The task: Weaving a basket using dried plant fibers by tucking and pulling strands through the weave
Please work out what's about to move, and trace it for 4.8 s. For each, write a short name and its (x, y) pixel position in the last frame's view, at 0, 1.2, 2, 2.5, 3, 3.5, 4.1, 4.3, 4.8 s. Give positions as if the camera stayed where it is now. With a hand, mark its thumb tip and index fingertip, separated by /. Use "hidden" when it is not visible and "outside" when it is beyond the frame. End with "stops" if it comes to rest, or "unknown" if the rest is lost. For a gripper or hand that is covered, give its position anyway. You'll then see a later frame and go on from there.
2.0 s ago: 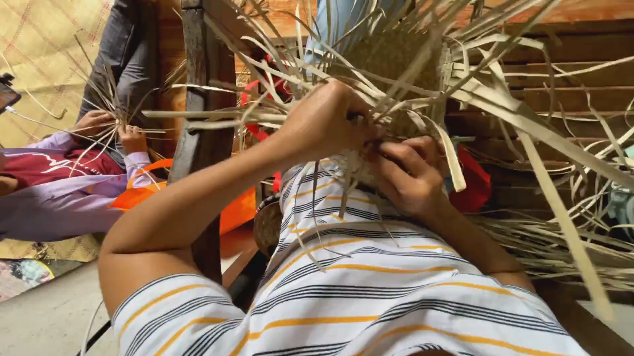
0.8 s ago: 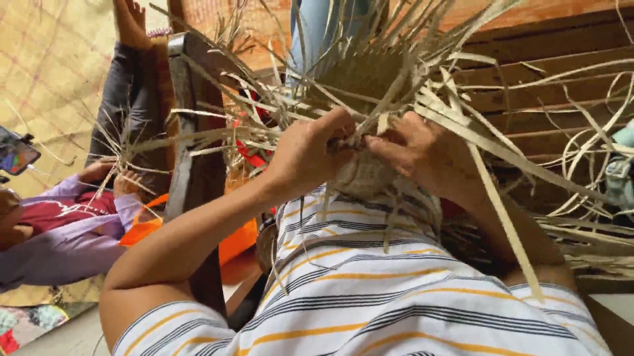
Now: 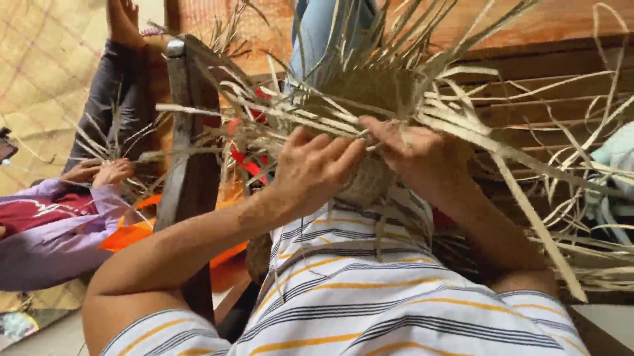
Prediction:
left hand: (353, 150)/(359, 148) (351, 167)/(349, 159) (350, 172)/(343, 167) (346, 171)/(341, 168) (353, 167)/(347, 160) (348, 164)/(347, 161) (360, 155)/(332, 167) (358, 156)/(352, 161) (358, 156)/(357, 152)
right hand: (383, 141)/(368, 121) (377, 149)/(365, 145) (371, 145)/(355, 148) (379, 153)/(370, 154) (355, 169)/(374, 172) (414, 105)/(433, 107) (366, 153)/(371, 142) (371, 161)/(370, 143) (381, 152)/(385, 148)

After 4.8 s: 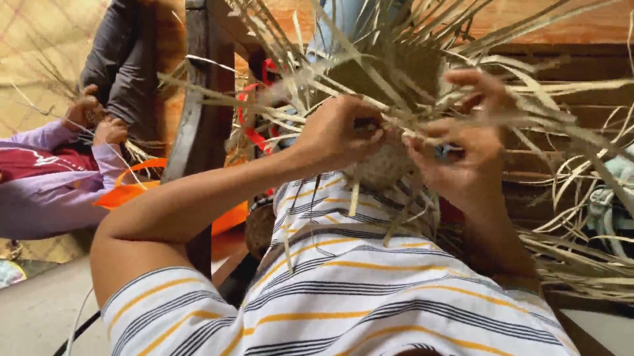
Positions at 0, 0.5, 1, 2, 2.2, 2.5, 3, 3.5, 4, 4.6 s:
partly woven straw basket: (382, 112) (368, 116) (375, 113) (376, 114) (378, 113) (381, 114) (387, 115) (393, 111) (389, 110) (385, 110)
left hand: (386, 136)/(383, 133) (391, 117)/(367, 127) (379, 130)/(369, 124) (369, 128)/(363, 131) (369, 124)/(364, 127) (374, 128)/(383, 116) (372, 133)/(382, 123) (377, 136)/(382, 123) (375, 138)/(381, 129) (372, 137)/(378, 126)
right hand: (415, 133)/(421, 129) (450, 144)/(451, 125) (393, 127)/(395, 113) (353, 143)/(377, 148) (372, 139)/(379, 143) (375, 139)/(380, 142) (378, 135)/(385, 132) (383, 132)/(388, 131) (384, 133)/(385, 131) (373, 139)/(374, 137)

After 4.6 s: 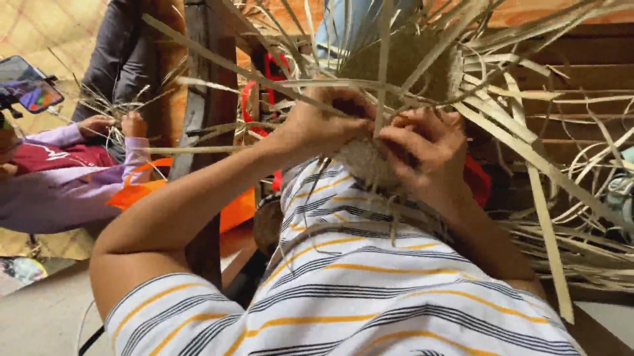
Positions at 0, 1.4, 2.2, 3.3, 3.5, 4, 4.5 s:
partly woven straw basket: (388, 104) (386, 103) (395, 103) (404, 104) (408, 103) (404, 108) (403, 106)
left hand: (375, 132)/(382, 121) (375, 126)/(363, 109) (379, 129)/(381, 136) (400, 134)/(404, 127) (402, 137)/(406, 127) (389, 136)/(402, 125) (392, 128)/(398, 129)
right hand: (377, 135)/(377, 133) (381, 144)/(385, 135) (403, 124)/(405, 122) (409, 123)/(408, 123) (411, 126)/(412, 124) (417, 122)/(467, 76) (404, 156)/(398, 160)

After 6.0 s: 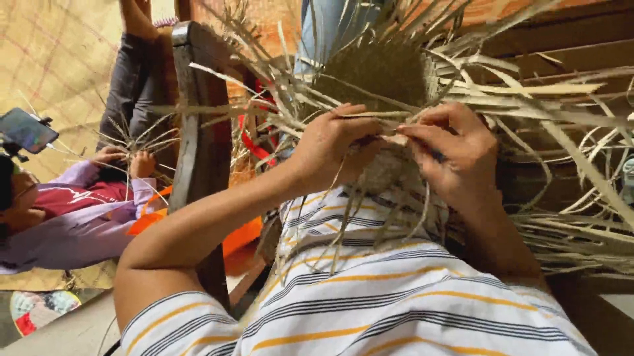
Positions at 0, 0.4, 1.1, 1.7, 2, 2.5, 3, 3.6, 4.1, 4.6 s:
partly woven straw basket: (372, 115) (380, 113) (376, 111) (378, 118) (377, 118) (368, 116) (370, 119) (363, 117) (351, 121) (351, 119)
left hand: (380, 145)/(378, 144) (384, 142)/(382, 144) (381, 145)/(384, 138) (388, 147)/(388, 142) (383, 147)/(379, 143) (388, 146)/(382, 133) (357, 150)/(364, 148) (351, 133)/(348, 136) (348, 142)/(343, 144) (349, 136)/(343, 141)
right hand: (402, 129)/(403, 131) (402, 143)/(406, 137) (386, 153)/(402, 158) (405, 153)/(401, 132) (397, 143)/(392, 137) (402, 164)/(410, 163) (336, 163)/(340, 156) (368, 141)/(367, 129) (335, 167)/(359, 159) (359, 153)/(364, 151)

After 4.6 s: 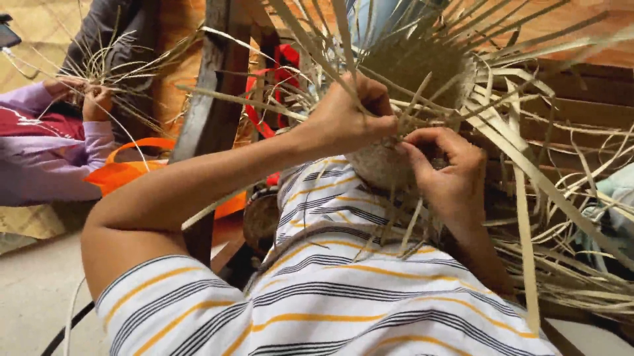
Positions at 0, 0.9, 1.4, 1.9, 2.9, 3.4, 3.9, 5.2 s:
partly woven straw basket: (402, 109) (411, 109) (410, 110) (419, 108) (414, 106) (419, 108) (416, 111) (407, 112)
left hand: (395, 126)/(387, 129) (394, 134)/(407, 125) (392, 134)/(399, 117) (43, 48)/outside (388, 135)/(375, 142) (394, 141)/(375, 147) (390, 141)/(391, 150) (392, 146)/(384, 155)
right hand: (399, 145)/(405, 145) (403, 134)/(408, 124) (398, 138)/(403, 132) (402, 136)/(402, 131) (407, 132)/(403, 122) (408, 140)/(413, 129) (415, 144)/(413, 133) (406, 164)/(398, 155)

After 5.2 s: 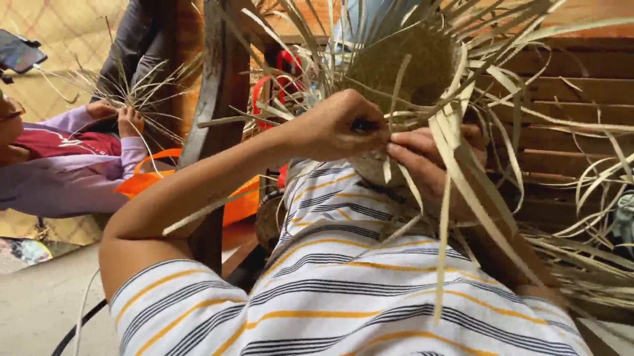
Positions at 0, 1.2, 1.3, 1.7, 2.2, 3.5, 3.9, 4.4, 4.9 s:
partly woven straw basket: (396, 103) (410, 103) (409, 103) (405, 103) (406, 106) (394, 111) (399, 113) stops
left hand: (384, 138)/(377, 148) (397, 125)/(405, 126) (397, 125)/(408, 124) (399, 127)/(402, 125) (400, 132)/(393, 130) (410, 140)/(419, 114) (402, 134)/(413, 119) (416, 134)/(414, 125) (415, 144)/(416, 138)
right hand: (398, 155)/(388, 147) (414, 133)/(431, 129) (414, 133)/(420, 122) (415, 143)/(403, 137) (429, 141)/(416, 131) (423, 131)/(433, 134) (432, 149)/(442, 140) (437, 147)/(437, 145) (412, 167)/(420, 158)

